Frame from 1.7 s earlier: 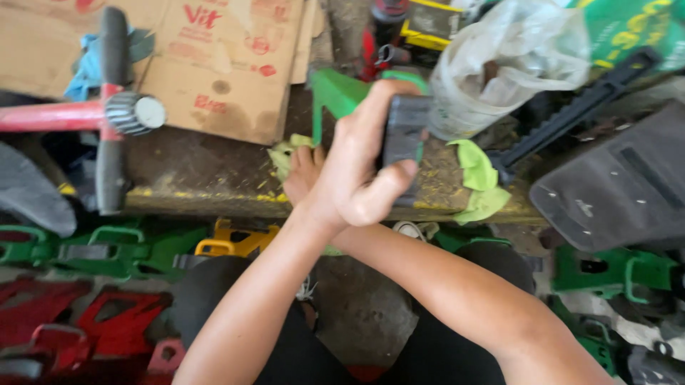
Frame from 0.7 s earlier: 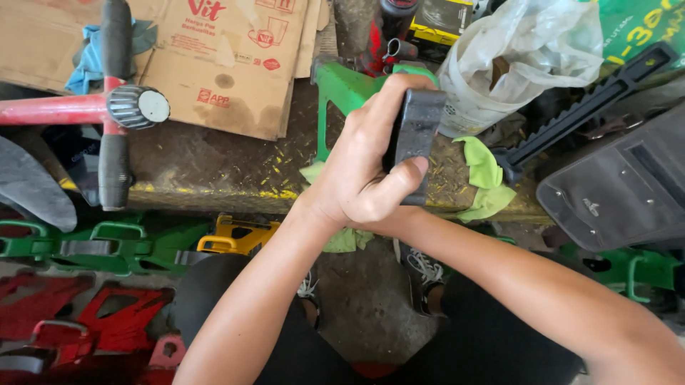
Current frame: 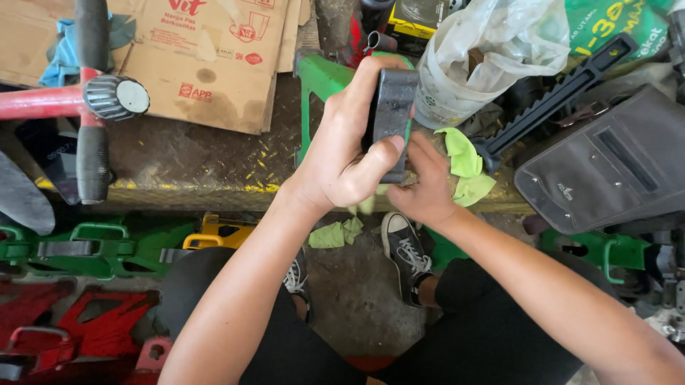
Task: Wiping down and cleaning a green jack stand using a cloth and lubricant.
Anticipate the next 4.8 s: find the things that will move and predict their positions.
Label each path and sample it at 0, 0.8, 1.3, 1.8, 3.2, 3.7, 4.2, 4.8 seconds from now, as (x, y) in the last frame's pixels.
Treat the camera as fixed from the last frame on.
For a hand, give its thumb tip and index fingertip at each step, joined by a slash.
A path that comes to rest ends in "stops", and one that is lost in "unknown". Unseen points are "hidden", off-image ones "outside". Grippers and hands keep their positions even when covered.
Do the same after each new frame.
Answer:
green jack stand: (340, 91) (369, 112) (371, 103) (377, 109) (356, 153) (341, 154) (339, 133) (337, 124)
dirty yellow-green cloth: (369, 201) (420, 145) (401, 94) (409, 73) (341, 142) (312, 116) (327, 113) (364, 108)
left hand: (397, 146)/(401, 76) (415, 204)/(406, 135) (414, 201)/(407, 133) (408, 215)/(411, 158) (415, 271)/(408, 216) (410, 262)/(408, 198) (418, 227)/(392, 130) (422, 212)/(376, 86)
right hand: (383, 175)/(390, 149) (395, 158)/(398, 144) (394, 137)/(401, 115) (411, 104)/(412, 70) (391, 159)/(357, 139) (343, 104)/(300, 101) (343, 84)/(327, 98) (392, 74)/(370, 69)

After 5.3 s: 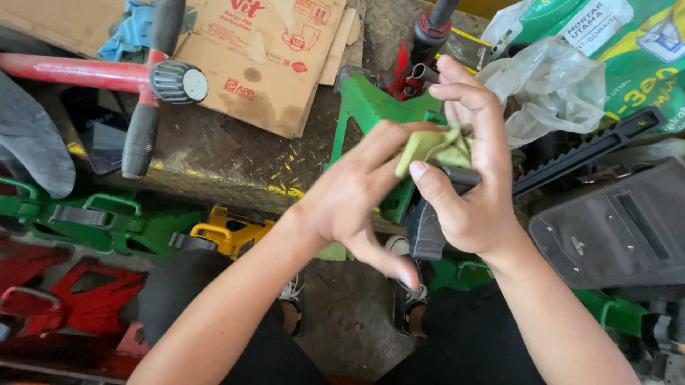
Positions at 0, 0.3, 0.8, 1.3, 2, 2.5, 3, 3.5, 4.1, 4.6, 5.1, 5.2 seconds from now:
green jack stand: (394, 134) (397, 155) (404, 153) (396, 149) (408, 149) (419, 182) (424, 174) (426, 159) (426, 161) (430, 162) (427, 153) (427, 154)
dirty yellow-green cloth: (433, 150) (374, 121) (380, 144) (328, 159) (333, 124) (339, 149) (340, 158) (346, 146) (345, 114) (382, 90) (331, 123) (336, 139)
left hand: (425, 250)/(433, 143) (369, 141)/(374, 123) (378, 163)/(387, 143) (332, 176)/(333, 164) (337, 129)/(338, 130) (339, 153)/(352, 156) (339, 160)/(348, 161) (347, 148)/(355, 151) (359, 110)/(353, 100) (362, 82)/(365, 90) (336, 129)/(332, 127) (339, 163)/(338, 150)
right hand: (416, 162)/(440, 94) (421, 164)/(428, 102) (420, 160)/(414, 121) (428, 144)/(415, 116) (416, 203)/(399, 193) (423, 311)/(422, 287) (427, 272)/(423, 260) (425, 262)/(422, 247) (430, 257)/(427, 243) (422, 263)/(422, 246) (445, 188)/(426, 192) (454, 181)/(429, 186)

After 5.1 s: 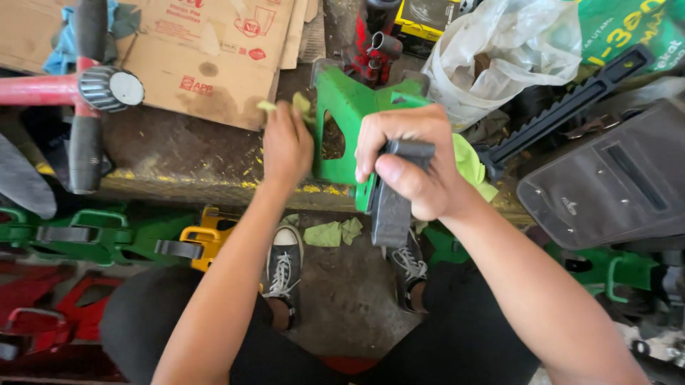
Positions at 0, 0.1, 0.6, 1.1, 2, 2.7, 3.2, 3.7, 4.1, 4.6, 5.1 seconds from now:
green jack stand: (362, 128) (362, 130) (364, 132) (358, 127) (352, 130) (350, 136) (338, 136) (354, 133) (364, 126) stops
dirty yellow-green cloth: (291, 107) (297, 123) (298, 157) (310, 160) (311, 175) (304, 162) (325, 188) (343, 191) hidden hidden hidden
left hand: (296, 112)/(292, 111) (304, 148)/(301, 134) (302, 181)/(299, 152) (308, 177)/(312, 146) (303, 161)/(315, 150) (308, 187)/(305, 168) (321, 213)/(329, 185) (331, 214)/(339, 205) (366, 216)/(370, 203) (378, 217)/(383, 207) (370, 219)/(374, 206)
right hand: (380, 166)/(372, 171) (389, 158)/(375, 165) (390, 153)/(376, 161) (377, 186)/(371, 182) (373, 188)/(368, 184) (382, 163)/(373, 166) (383, 155)/(378, 164) (383, 157)/(377, 164) (383, 160)/(373, 163) (379, 164)/(369, 164) (383, 158)/(373, 160)

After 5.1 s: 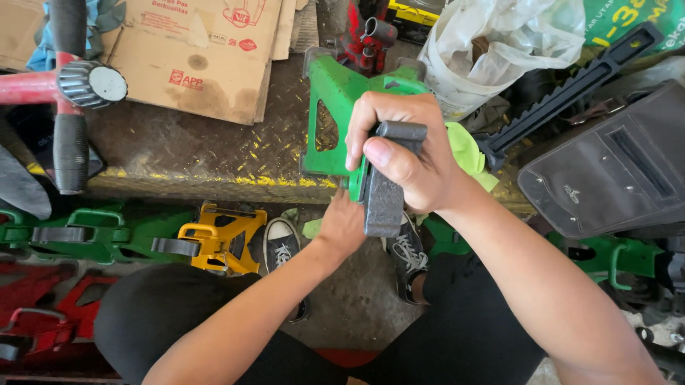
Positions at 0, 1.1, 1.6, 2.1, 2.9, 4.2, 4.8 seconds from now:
green jack stand: (355, 118) (351, 121) (339, 128) (344, 135) (353, 133) (387, 135) (362, 130)
dirty yellow-green cloth: hidden hidden hidden (367, 193) (332, 98) (367, 92) (372, 74)
left hand: (368, 215)/(371, 202) (406, 189)/(408, 182) (398, 204)/(401, 199) (369, 201)/(360, 177) (340, 102)/(331, 63) (367, 89)/(395, 115) (396, 109)/(384, 43)
right hand: (370, 151)/(363, 154) (366, 139)/(360, 147) (374, 132)/(364, 143) (379, 119)/(363, 131) (385, 140)/(374, 149) (360, 224)/(373, 197) (406, 98)/(383, 62)

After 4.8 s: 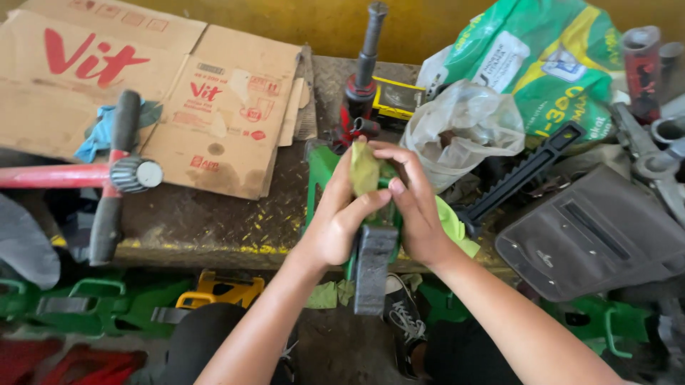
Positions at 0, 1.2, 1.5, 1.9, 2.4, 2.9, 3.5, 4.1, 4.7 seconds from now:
dirty yellow-green cloth: (365, 169) (352, 202) (347, 173) (339, 173) (346, 165) (361, 166) (378, 167) (384, 171) hidden
left hand: (383, 194)/(373, 146) (407, 330)/(390, 227) (412, 326)/(389, 228) (412, 323)/(396, 236) (413, 312)/(397, 228) (398, 261)/(357, 210) (397, 270)/(397, 248) (400, 310)/(385, 202) (387, 262)/(379, 185)
right hand: (389, 188)/(374, 160) (394, 172)/(385, 186) (380, 163)/(382, 162) (373, 178)/(358, 162) (376, 190)/(358, 168) (364, 203)/(353, 178) (381, 168)/(370, 164) (390, 160)/(387, 152) (370, 186)/(370, 165)

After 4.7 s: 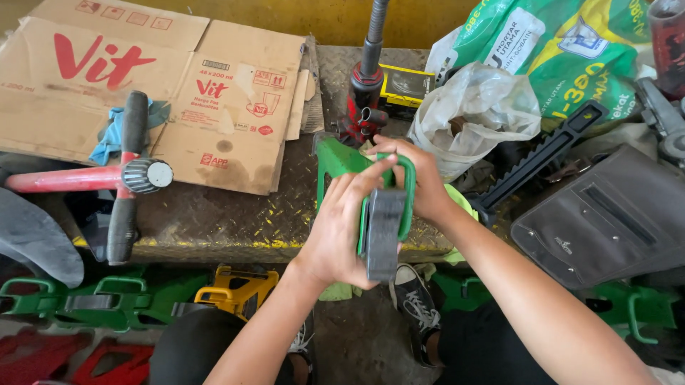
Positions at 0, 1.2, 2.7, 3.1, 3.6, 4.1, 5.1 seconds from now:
green jack stand: (359, 187) (371, 234) (359, 235) (355, 235) (357, 229) (367, 218) (365, 221)
dirty yellow-green cloth: hidden (395, 165) (318, 143) (319, 150) (369, 171) (407, 156) hidden
left hand: (396, 253)/(386, 173) (385, 318)/(384, 296) (376, 335)/(389, 290) (375, 333)/(388, 283) (382, 316)/(383, 268) (385, 304)/(378, 270) (381, 310)/(381, 274)
right hand: (377, 174)/(377, 152) (419, 131)/(417, 159) (301, 144)/(324, 150) (319, 157)/(323, 146) (408, 203)/(384, 184) (421, 180)/(431, 162) (403, 218)/(390, 219)

